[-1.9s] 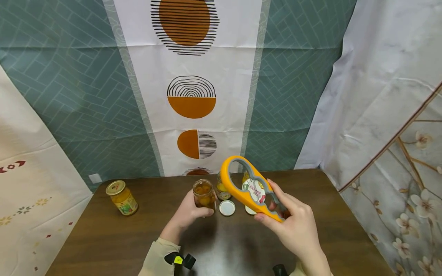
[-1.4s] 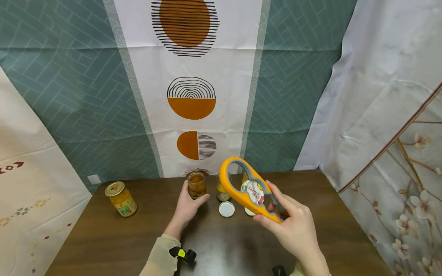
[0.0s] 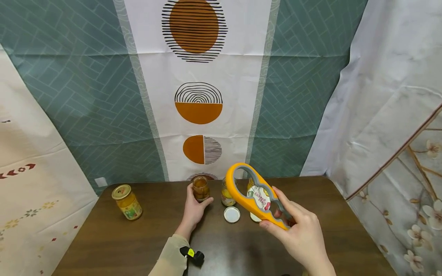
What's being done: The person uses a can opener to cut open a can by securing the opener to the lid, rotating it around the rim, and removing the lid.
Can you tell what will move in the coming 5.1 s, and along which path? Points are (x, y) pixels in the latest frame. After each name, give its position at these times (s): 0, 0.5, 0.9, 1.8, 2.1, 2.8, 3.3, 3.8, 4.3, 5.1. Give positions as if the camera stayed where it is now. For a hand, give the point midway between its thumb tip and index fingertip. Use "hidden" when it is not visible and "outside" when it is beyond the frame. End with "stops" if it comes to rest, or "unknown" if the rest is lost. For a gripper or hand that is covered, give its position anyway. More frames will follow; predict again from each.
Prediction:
orange and gray jar opener: (257, 196) (256, 196) (252, 199) (239, 218) (238, 218) (236, 224) (236, 224) (237, 223) (239, 218) (252, 201)
white lid with colorful print: (259, 199) (258, 197) (253, 201) (241, 218) (241, 220) (240, 225) (240, 226) (240, 224) (238, 221) (237, 222)
left hand: (202, 191) (186, 178) (197, 182) (238, 209) (239, 211) (237, 215) (238, 216) (238, 216) (237, 213) (235, 212)
right hand: (265, 208) (263, 207) (259, 210) (249, 226) (249, 227) (248, 231) (248, 230) (249, 229) (251, 225) (262, 211)

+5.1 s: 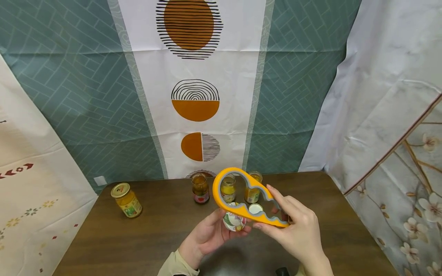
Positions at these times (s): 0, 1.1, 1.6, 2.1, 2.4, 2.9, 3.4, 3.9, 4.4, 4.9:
white lid with colorful print: (234, 219) (220, 210) (212, 210) (209, 209) (205, 209) (197, 207) (196, 206) (193, 204) stops
left hand: (233, 208) (219, 200) (211, 202) (206, 202) (203, 202) (194, 201) (193, 200) stops

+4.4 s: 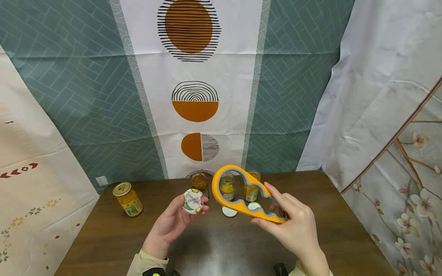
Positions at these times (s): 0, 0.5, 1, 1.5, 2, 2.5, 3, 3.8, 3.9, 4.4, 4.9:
white lid with colorful print: (193, 201) (192, 199) (197, 199) (202, 203) (201, 209) stops
left hand: (191, 197) (191, 195) (196, 195) (202, 203) (203, 208) (203, 213) (204, 213) (204, 214) (204, 213) (205, 212) (170, 188)

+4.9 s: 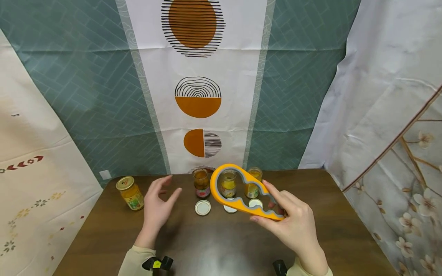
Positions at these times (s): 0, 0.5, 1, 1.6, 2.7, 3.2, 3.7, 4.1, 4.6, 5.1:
orange and gray jar opener: (246, 192) (246, 191) (247, 190) (246, 192) (237, 210) (237, 205) (234, 215) (234, 212) (233, 214) (231, 227)
glass jar of yellow fruit: (131, 195) (131, 195) (130, 192) (159, 184) (232, 225) (230, 220) (231, 230) (231, 228) (231, 232) (231, 249)
gold metal lid: (125, 183) (125, 183) (126, 183) (156, 173) (239, 209) (240, 204) (238, 215) (239, 211) (239, 214) (237, 226)
left hand: (172, 184) (119, 188) (132, 190) (165, 184) (239, 223) (238, 217) (238, 230) (237, 233) (237, 235) (235, 242)
right hand: (257, 202) (257, 202) (258, 201) (256, 202) (245, 213) (244, 209) (246, 211) (241, 215) (242, 221) (240, 232)

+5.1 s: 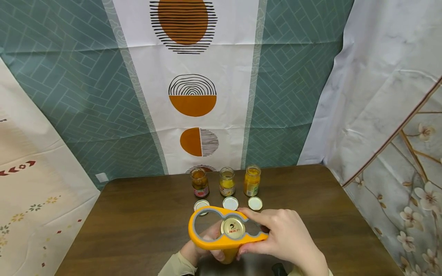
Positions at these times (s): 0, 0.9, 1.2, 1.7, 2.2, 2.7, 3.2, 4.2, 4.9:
orange and gray jar opener: (228, 228) (230, 224) (238, 205) (245, 197) stops
glass jar of yellow fruit: (229, 250) (228, 245) (224, 223) (202, 195) (173, 184) stops
gold metal lid: (233, 228) (235, 223) (242, 208) (248, 200) stops
left hand: (233, 243) (230, 241) (229, 227) (208, 193) (176, 182) (175, 185) (176, 185) (173, 182) (152, 174)
right hand: (237, 233) (240, 229) (248, 215) (253, 208) stops

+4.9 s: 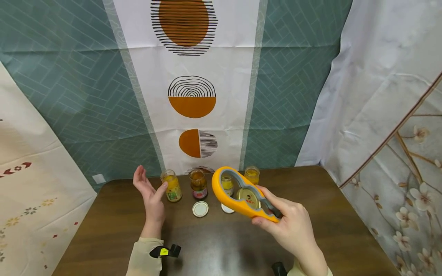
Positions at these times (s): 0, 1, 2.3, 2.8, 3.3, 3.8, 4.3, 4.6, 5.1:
orange and gray jar opener: (244, 195) (234, 220) (234, 217) (235, 215) (237, 213) (237, 212) (241, 206) (247, 197) hidden
gold metal lid: (248, 199) (238, 221) (239, 218) (234, 214) (224, 209) (208, 207) (177, 194) (172, 200) hidden
left hand: (151, 176) (236, 211) (237, 212) (231, 209) (222, 205) (202, 204) (177, 195) (175, 199) unknown
right hand: (253, 206) (245, 225) (245, 222) (246, 221) (248, 220) (249, 219) (252, 214) (257, 207) unknown

